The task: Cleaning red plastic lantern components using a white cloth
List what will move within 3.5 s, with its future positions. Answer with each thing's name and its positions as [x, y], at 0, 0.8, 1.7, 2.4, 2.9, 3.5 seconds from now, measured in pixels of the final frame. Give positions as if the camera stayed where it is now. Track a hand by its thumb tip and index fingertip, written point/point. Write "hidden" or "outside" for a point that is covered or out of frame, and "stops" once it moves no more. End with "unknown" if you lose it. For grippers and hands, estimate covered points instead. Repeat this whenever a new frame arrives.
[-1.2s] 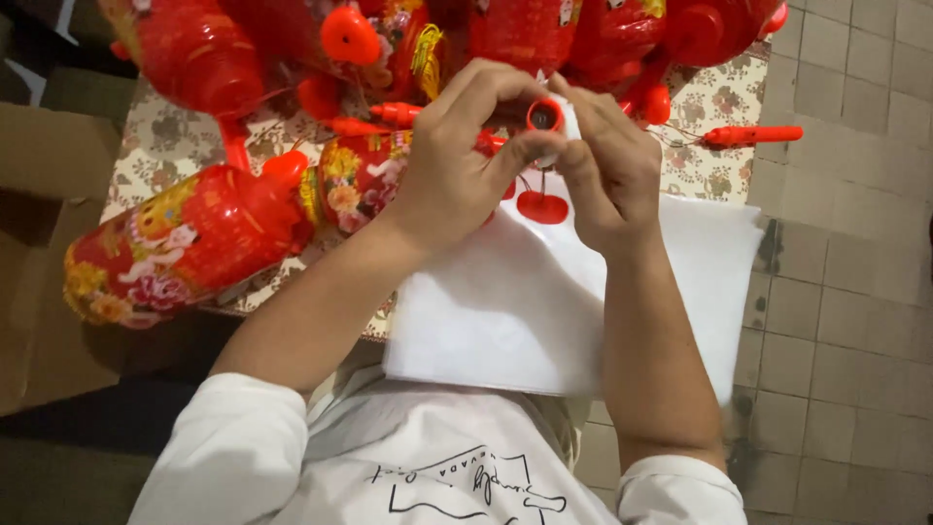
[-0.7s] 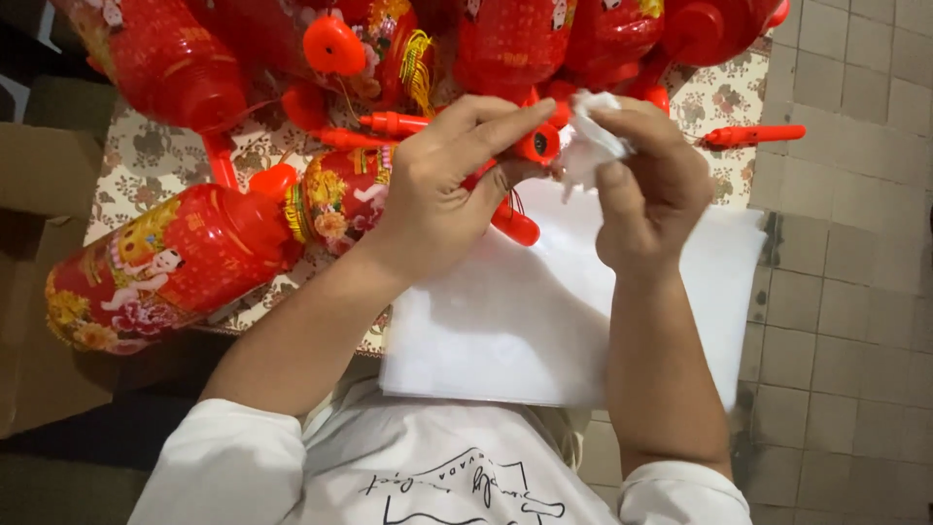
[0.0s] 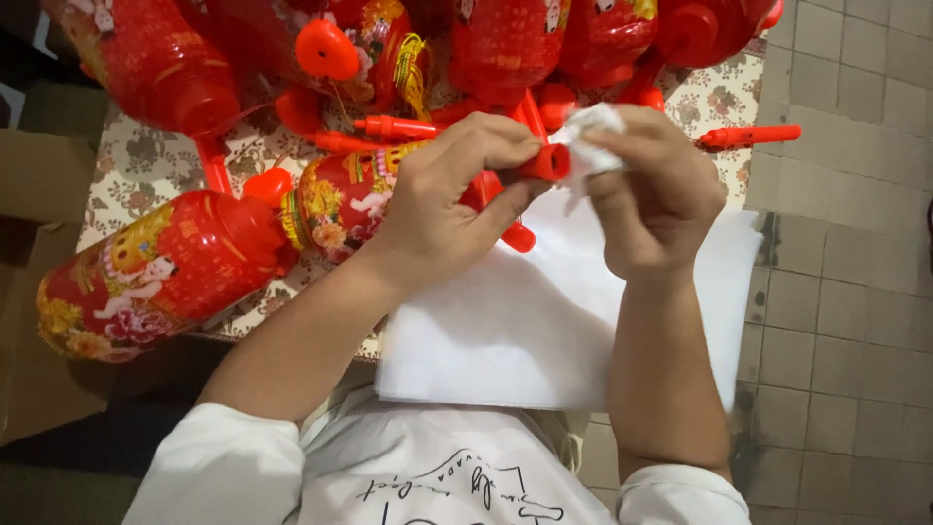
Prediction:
red plastic lantern handle: [534, 166] [527, 162] [518, 177] [505, 147] [525, 134] [529, 151]
crumpled white cloth: [590, 143] [589, 172] [567, 172] [564, 155] [540, 173] [556, 176]
left hand: [539, 179]/[531, 160] [525, 167]/[534, 145] [538, 196]/[536, 159] [519, 164]/[523, 116] [510, 161]/[528, 95] [521, 181]/[533, 113]
right hand: [595, 172]/[590, 138] [588, 176]/[608, 154] [555, 178]/[571, 175] [544, 183]/[581, 144] [521, 185]/[556, 175] [545, 187]/[565, 187]

